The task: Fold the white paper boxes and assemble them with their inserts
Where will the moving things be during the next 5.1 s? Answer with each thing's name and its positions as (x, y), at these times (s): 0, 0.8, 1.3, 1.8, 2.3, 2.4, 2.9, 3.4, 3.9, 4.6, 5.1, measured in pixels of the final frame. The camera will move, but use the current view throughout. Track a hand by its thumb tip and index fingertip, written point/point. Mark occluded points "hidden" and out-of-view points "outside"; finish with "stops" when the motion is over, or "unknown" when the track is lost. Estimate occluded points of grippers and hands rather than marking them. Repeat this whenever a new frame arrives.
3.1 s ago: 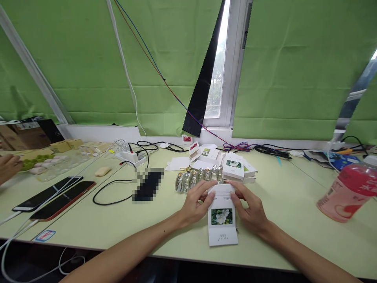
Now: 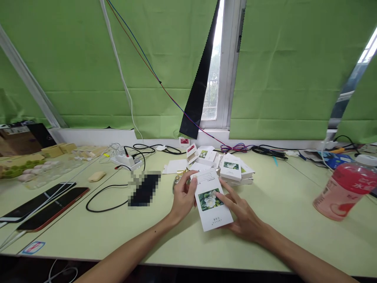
white paper box with flower picture: (211, 200) (217, 200) (216, 204) (223, 211) (229, 206) (229, 206) (227, 206) (223, 205) (224, 203) stops
left hand: (197, 178)/(199, 175) (202, 185)/(204, 179) (204, 186)/(207, 182) (207, 188)/(211, 190) (208, 190)/(209, 198) (207, 191)/(210, 195) (212, 206)/(213, 187) (213, 203)/(215, 184) (213, 200)/(217, 184) (214, 200)/(213, 183) (213, 199)/(209, 186)
right hand: (217, 223)/(216, 193) (226, 219)/(221, 192) (229, 214)/(219, 198) (240, 206)/(228, 201) (245, 183)/(251, 204) (243, 182)/(248, 203) (238, 184)/(241, 203) (240, 182)/(230, 186) (237, 190)/(232, 176) (234, 191)/(230, 178) (234, 192)/(231, 181)

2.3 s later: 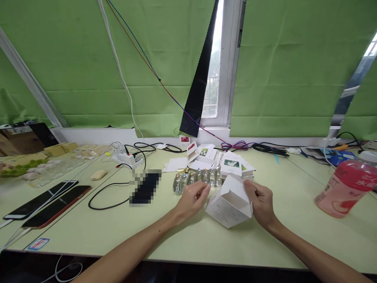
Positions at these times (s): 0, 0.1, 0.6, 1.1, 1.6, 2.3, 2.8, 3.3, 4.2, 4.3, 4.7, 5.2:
white paper box with flower picture: (230, 204) (230, 204) (227, 204) (224, 203) (224, 200) stops
left hand: (208, 188)/(209, 196) (207, 188)/(210, 193) (213, 204)/(214, 184) (213, 201)/(215, 181) (214, 198)/(217, 181) (214, 198)/(213, 180) (213, 197)/(210, 184) (210, 194)/(209, 185) stops
right hand: (245, 181)/(252, 201) (243, 180)/(249, 200) (238, 182)/(242, 201) (241, 180)/(231, 184) (238, 188)/(232, 174) (234, 189)/(230, 176) (235, 190)/(231, 179) (236, 191)/(236, 182) (232, 191)/(231, 184) stops

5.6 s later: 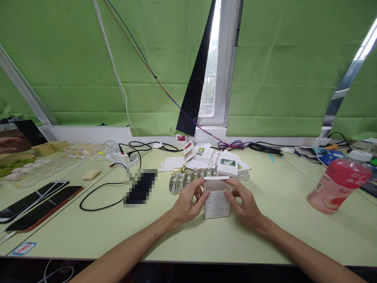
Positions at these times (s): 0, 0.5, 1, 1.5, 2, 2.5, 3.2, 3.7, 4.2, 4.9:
white paper box with flower picture: (217, 200) (217, 199) (217, 198) (217, 198) (216, 191) (217, 191) (218, 190) (218, 192) (218, 192) hidden
plain white paper insert: (173, 164) (173, 164) (173, 164) (173, 164) hidden hidden (183, 150) (201, 133) (212, 165) (228, 193)
left hand: (206, 194)/(207, 182) (206, 193)/(206, 181) (205, 193)/(203, 186) (187, 169)/(189, 170) unknown
right hand: (227, 191)/(222, 183) (227, 191)/(222, 184) (227, 191)/(223, 183) (226, 192)/(228, 184) (225, 191)/(229, 184) (227, 193)/(228, 182) (231, 191)/(231, 178) (232, 190)/(233, 175) (226, 191)/(225, 180) (239, 203)/(244, 185)

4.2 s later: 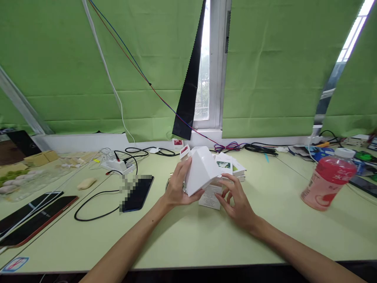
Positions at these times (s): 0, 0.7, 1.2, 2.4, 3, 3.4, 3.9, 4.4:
plain white paper insert: (202, 170) (216, 197) (218, 203) (219, 202) (215, 202) (214, 202) (216, 202) (216, 204)
left hand: (202, 188)/(190, 159) (209, 216)/(205, 183) (212, 224)/(207, 187) (212, 229)/(210, 190) (206, 219)/(207, 182) (202, 207)/(208, 179) (212, 224)/(210, 181) (213, 228)/(209, 181)
right hand: (220, 194)/(218, 183) (231, 206)/(234, 188) (228, 215)/(236, 197) (221, 222)/(228, 206) (226, 219)/(236, 186) (227, 212)/(234, 181) (227, 208)/(237, 180) (227, 207)/(237, 181)

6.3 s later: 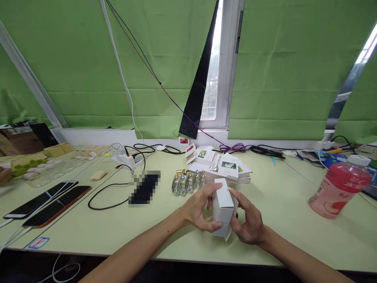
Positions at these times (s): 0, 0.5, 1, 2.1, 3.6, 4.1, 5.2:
right hand: (232, 213)/(233, 190) (234, 215)/(235, 191) (236, 221)/(234, 193) (234, 221)/(231, 192) (233, 222)/(228, 195) (233, 223)/(228, 196) (233, 219)/(230, 194)

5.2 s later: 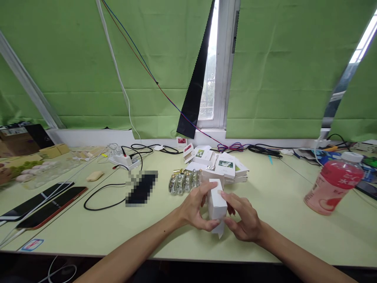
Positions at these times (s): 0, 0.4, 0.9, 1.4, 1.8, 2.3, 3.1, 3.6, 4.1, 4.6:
plain white paper insert: (217, 206) (219, 207) (219, 208) (216, 208) (216, 208) (214, 208) (214, 207) (213, 206) (213, 203) (211, 201)
left hand: (218, 224)/(216, 185) (219, 228)/(219, 188) (217, 228)/(218, 187) (215, 225)/(216, 183) (216, 226)/(216, 182) (214, 221)/(214, 180) (215, 222)/(214, 179) (216, 221)/(213, 179) (216, 219)/(209, 178) (216, 213)/(205, 174)
right hand: (227, 217)/(223, 192) (227, 217)/(226, 196) (230, 221)/(224, 194) (219, 231)/(223, 190) (216, 233)/(223, 190) (213, 232)/(221, 190) (215, 231)/(221, 192) (218, 223)/(221, 194) (213, 221)/(218, 191) (212, 220)/(215, 194)

